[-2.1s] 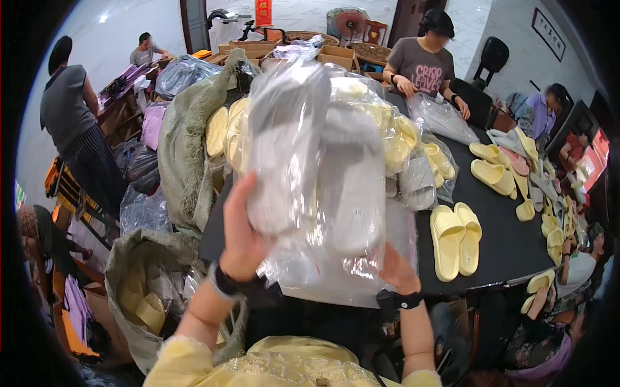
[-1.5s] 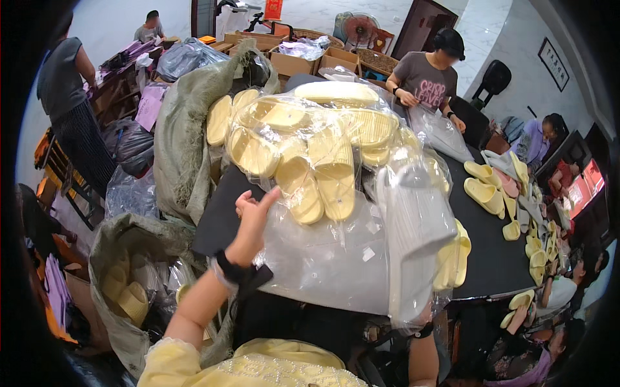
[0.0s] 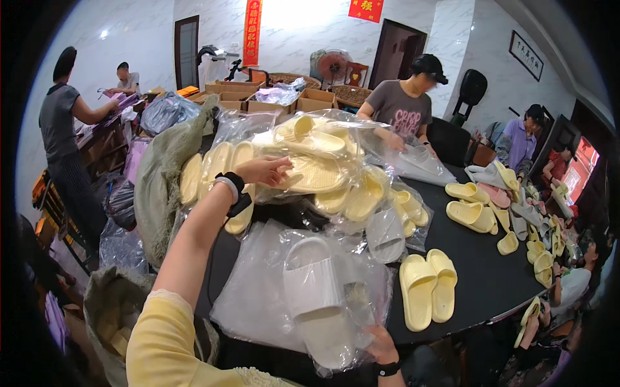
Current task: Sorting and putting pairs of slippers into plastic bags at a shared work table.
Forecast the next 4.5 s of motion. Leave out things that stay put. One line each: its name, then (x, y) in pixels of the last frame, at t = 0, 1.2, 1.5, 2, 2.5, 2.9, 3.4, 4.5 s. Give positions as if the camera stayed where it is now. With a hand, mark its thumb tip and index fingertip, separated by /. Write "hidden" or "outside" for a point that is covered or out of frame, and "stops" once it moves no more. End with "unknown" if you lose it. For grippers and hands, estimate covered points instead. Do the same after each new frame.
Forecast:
pair of gray slippers: (325, 300) (308, 300) (312, 296) (309, 295) (310, 296) (313, 296) (307, 293) (306, 293)
clear plastic bag: (327, 302) (308, 300) (313, 296) (311, 297) stops
stack of clear plastic bags: (276, 285) (300, 303) (300, 301) (311, 301) stops
left hand: (287, 157)/(292, 169) (245, 317)/(233, 293) (225, 308)/(218, 292) (237, 313)/(233, 303) (251, 327)/(245, 317) (220, 308)/(217, 310) (220, 313)/(225, 318) (222, 315)/(222, 320)
right hand: (363, 340)/(357, 326) (369, 281)/(364, 263) (373, 262)/(374, 255) (397, 263)/(395, 266) (383, 314)/(385, 321) (381, 302)/(379, 307) (377, 313)/(381, 320) (386, 302)/(383, 300)

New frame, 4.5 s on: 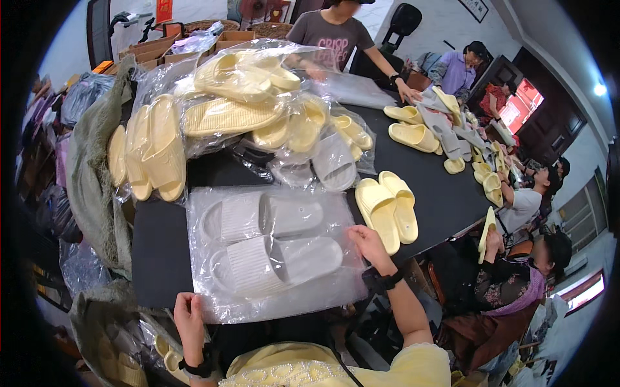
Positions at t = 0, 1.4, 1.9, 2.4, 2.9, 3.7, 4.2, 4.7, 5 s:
clear plastic bag: (274, 250) (217, 272) (210, 269) (211, 278) (217, 275) (223, 266) (203, 270) (174, 316) (172, 314)
left hand: (195, 296)/(197, 302) (203, 298)/(205, 306) (204, 300)/(203, 305) (209, 298)/(209, 303) (208, 297)/(207, 301) (211, 297)/(208, 301) (204, 299)/(203, 302) (212, 297)/(210, 301) (208, 304)/(212, 309)
right hand: (350, 231)/(346, 230) (370, 242)/(357, 250) (391, 225)/(391, 217) (355, 233)/(349, 226) (361, 263)/(354, 257) (459, 333)/(452, 336) (358, 240)/(354, 235) (288, 248)/(273, 230) (284, 244)/(273, 234)

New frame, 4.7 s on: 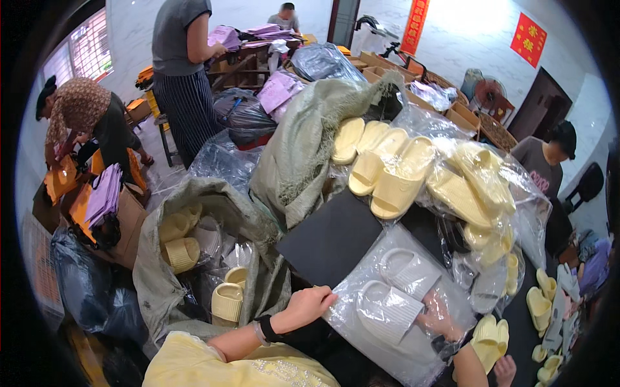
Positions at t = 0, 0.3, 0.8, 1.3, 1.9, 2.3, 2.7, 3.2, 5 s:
pair of gray slippers: (405, 300) (403, 298) (403, 294) (429, 314) (506, 305) (376, 314) (435, 332) (387, 311) (501, 336)
clear plastic bag: (399, 305) (393, 301) (361, 312) (347, 312) (349, 311) (364, 289) stops
left hand: (335, 297)/(327, 297) (327, 298)/(321, 303) (377, 298)/(376, 267) (384, 314)/(382, 275) (384, 322)/(385, 280) (359, 283)/(373, 271) (382, 312)/(383, 279) (377, 306)/(382, 284) (376, 312)/(375, 278)
right hand: (413, 316)/(416, 296) (412, 311)/(411, 297) (403, 291)/(403, 276) (398, 285)/(395, 268) (427, 327)/(432, 305) (391, 329)/(393, 315) (405, 336)/(408, 321) (403, 318)/(403, 302) (482, 315)/(490, 303)

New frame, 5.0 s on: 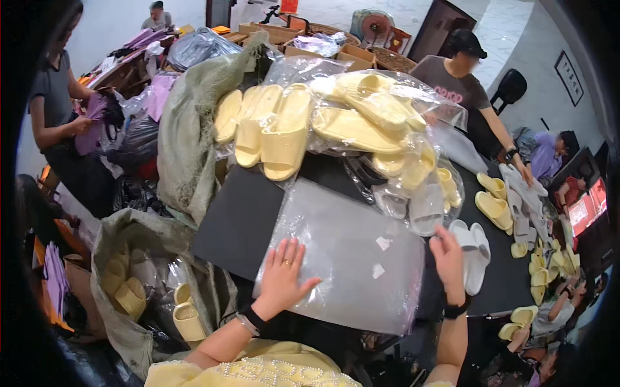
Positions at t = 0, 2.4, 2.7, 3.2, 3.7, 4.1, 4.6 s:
pair of yellow slippers: (273, 129) (323, 269) (332, 260) (338, 259) stops
clear plastic bag: (276, 121) (323, 261) (334, 253) (353, 257) (352, 261) stops
left hand: (320, 279)/(303, 246) (305, 261)/(305, 241) (332, 270)/(321, 241) (320, 278)/(307, 247) (311, 280)/(297, 253) stops
right hand: (436, 243)/(440, 230) (455, 263)/(444, 257) (446, 254)/(437, 248) (430, 276)/(429, 269) (410, 268)/(410, 252) (432, 267)/(438, 245) (419, 281)/(421, 275)

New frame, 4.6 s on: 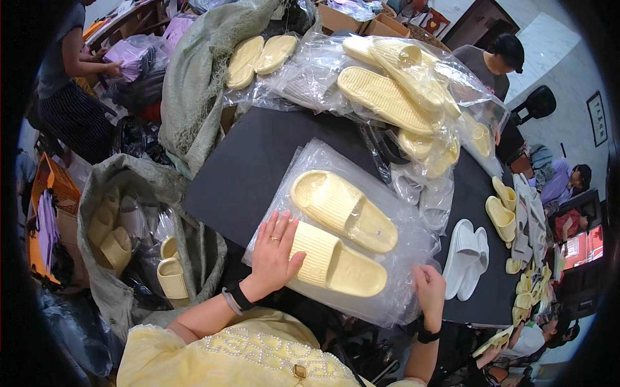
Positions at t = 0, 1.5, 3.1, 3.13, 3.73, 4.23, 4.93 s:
pair of yellow slippers: (339, 234) (352, 228) (338, 261) (345, 262) (472, 273) stops
clear plastic bag: (428, 82) (428, 82) (428, 82) (428, 82) (428, 82) (428, 82) (440, 92)
right hand: (416, 273)/(418, 266) (364, 236)/(363, 230) (353, 261)/(349, 248) (353, 269)/(349, 255) (478, 279)/(481, 275) (437, 226)/(441, 212) (424, 149)/(434, 127)

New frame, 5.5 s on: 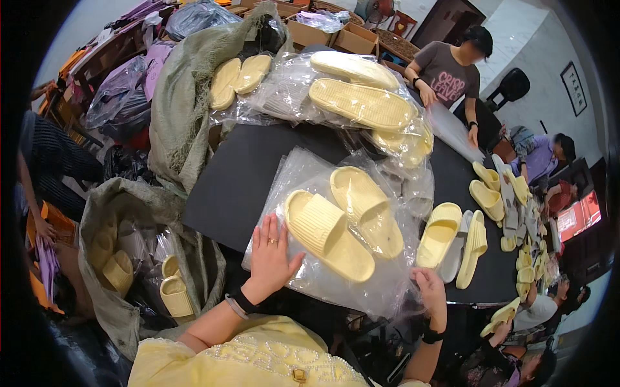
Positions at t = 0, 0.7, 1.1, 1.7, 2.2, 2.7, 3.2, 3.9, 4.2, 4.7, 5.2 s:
pair of yellow slippers: (347, 223) (346, 224) (347, 218) (344, 207) (331, 224) (333, 225) (333, 225) (337, 225) (330, 228) (409, 264) (434, 234)
clear plastic bag: (354, 232) (362, 235) (362, 223) (364, 208) (346, 227) (349, 230) (349, 229) (346, 228) (340, 233) (328, 233) (329, 230)
left hand: (300, 255)/(283, 223) (279, 224)/(280, 215) (279, 219)/(278, 215) (268, 234)/(266, 231) (289, 246)/(281, 218) (299, 245)/(285, 214) unknown
right hand: (418, 275)/(414, 272) (460, 226)/(419, 220) (458, 210)/(434, 203) (471, 189)/(462, 178) (414, 234)/(407, 226) (420, 246)/(422, 233) (423, 236)/(425, 228) (339, 234)/(334, 223) (338, 237)/(332, 224) (413, 265)/(409, 253) (443, 251)/(447, 241)

